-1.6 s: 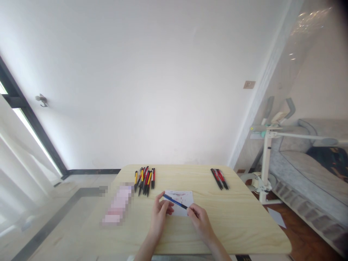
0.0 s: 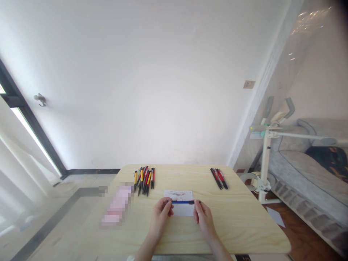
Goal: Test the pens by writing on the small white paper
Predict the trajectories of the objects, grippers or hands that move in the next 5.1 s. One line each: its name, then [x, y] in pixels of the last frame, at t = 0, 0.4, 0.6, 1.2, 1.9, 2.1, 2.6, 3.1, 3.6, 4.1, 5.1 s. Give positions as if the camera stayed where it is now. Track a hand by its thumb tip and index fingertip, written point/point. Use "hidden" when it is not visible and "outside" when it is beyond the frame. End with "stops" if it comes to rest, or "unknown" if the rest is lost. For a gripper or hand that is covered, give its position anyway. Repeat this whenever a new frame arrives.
blue pen with black grip: [184, 202] [185, 201] [185, 201] [184, 200] [185, 201] [185, 201] [186, 201] [184, 202] [182, 201] [181, 206] [175, 212]
left hand: [172, 202]/[171, 200] [172, 201]/[168, 200] [172, 201]/[168, 201] [171, 201]/[169, 199] [170, 200]/[170, 200] [170, 201]/[170, 201] [172, 201]/[173, 203] [170, 200]/[171, 201] [168, 199]/[166, 196] [166, 199]/[162, 199] [170, 200]/[167, 189]
right hand: [197, 201]/[192, 209] [197, 201]/[190, 202] [197, 200]/[190, 202] [197, 200]/[191, 203] [197, 201]/[192, 208] [197, 201]/[192, 206] [198, 200]/[192, 205] [196, 201]/[192, 208] [191, 204]/[187, 207] [187, 208]/[184, 210] [175, 216]/[173, 219]

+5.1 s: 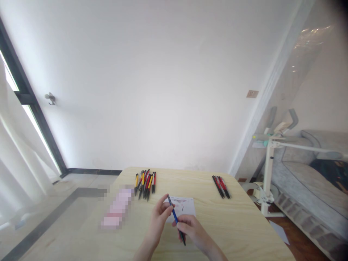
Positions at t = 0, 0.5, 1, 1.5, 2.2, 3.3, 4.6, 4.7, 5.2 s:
blue pen with black grip: [176, 219] [179, 225] [186, 223] [199, 212] [205, 213] [206, 201] [198, 198] stops
left hand: [172, 206]/[169, 194] [179, 214]/[179, 211] [182, 220]/[185, 211] [169, 217]/[173, 205] [170, 217]/[173, 211] stops
right hand: [177, 223]/[174, 227] [184, 207]/[171, 218] [192, 200]/[184, 222] [210, 195]/[200, 209] [217, 203]/[210, 209] [200, 195]/[200, 194] [188, 196]/[191, 201] [188, 196]/[192, 201] [189, 197]/[193, 203]

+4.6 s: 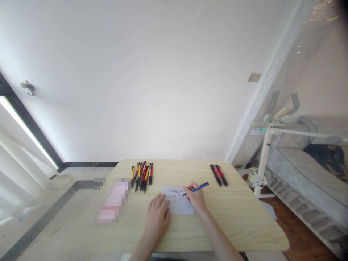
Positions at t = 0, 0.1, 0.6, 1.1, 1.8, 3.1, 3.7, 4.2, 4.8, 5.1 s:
blue pen with black grip: [196, 189] [195, 189] [196, 190] [194, 190] [194, 190] [207, 189] [189, 198] [188, 204] [189, 207] [190, 207]
right hand: [185, 187]/[189, 192] [185, 187]/[189, 192] [187, 189]/[191, 194] [186, 189]/[190, 195] [186, 188]/[189, 194] [198, 182]/[199, 189] [184, 193]/[181, 197] [182, 200]/[181, 186] [182, 197]/[182, 186] [183, 198]/[184, 185]

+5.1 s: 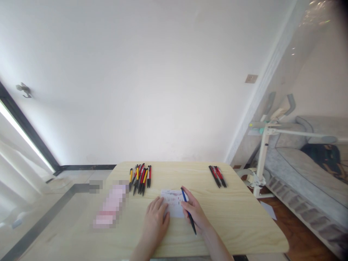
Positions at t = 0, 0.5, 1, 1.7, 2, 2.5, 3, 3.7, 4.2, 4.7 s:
blue pen with black grip: [188, 210] [189, 211] [190, 213] [189, 213] [189, 212] [189, 211] [192, 207] [209, 188] [211, 181] [214, 179]
right hand: [182, 201]/[183, 188] [183, 202]/[182, 189] [183, 204]/[182, 190] [181, 204]/[181, 191] [183, 204]/[182, 190] [183, 203]/[182, 189] [187, 197]/[185, 187] [206, 178]/[204, 173] [207, 175]/[206, 171] [210, 174]/[208, 168]

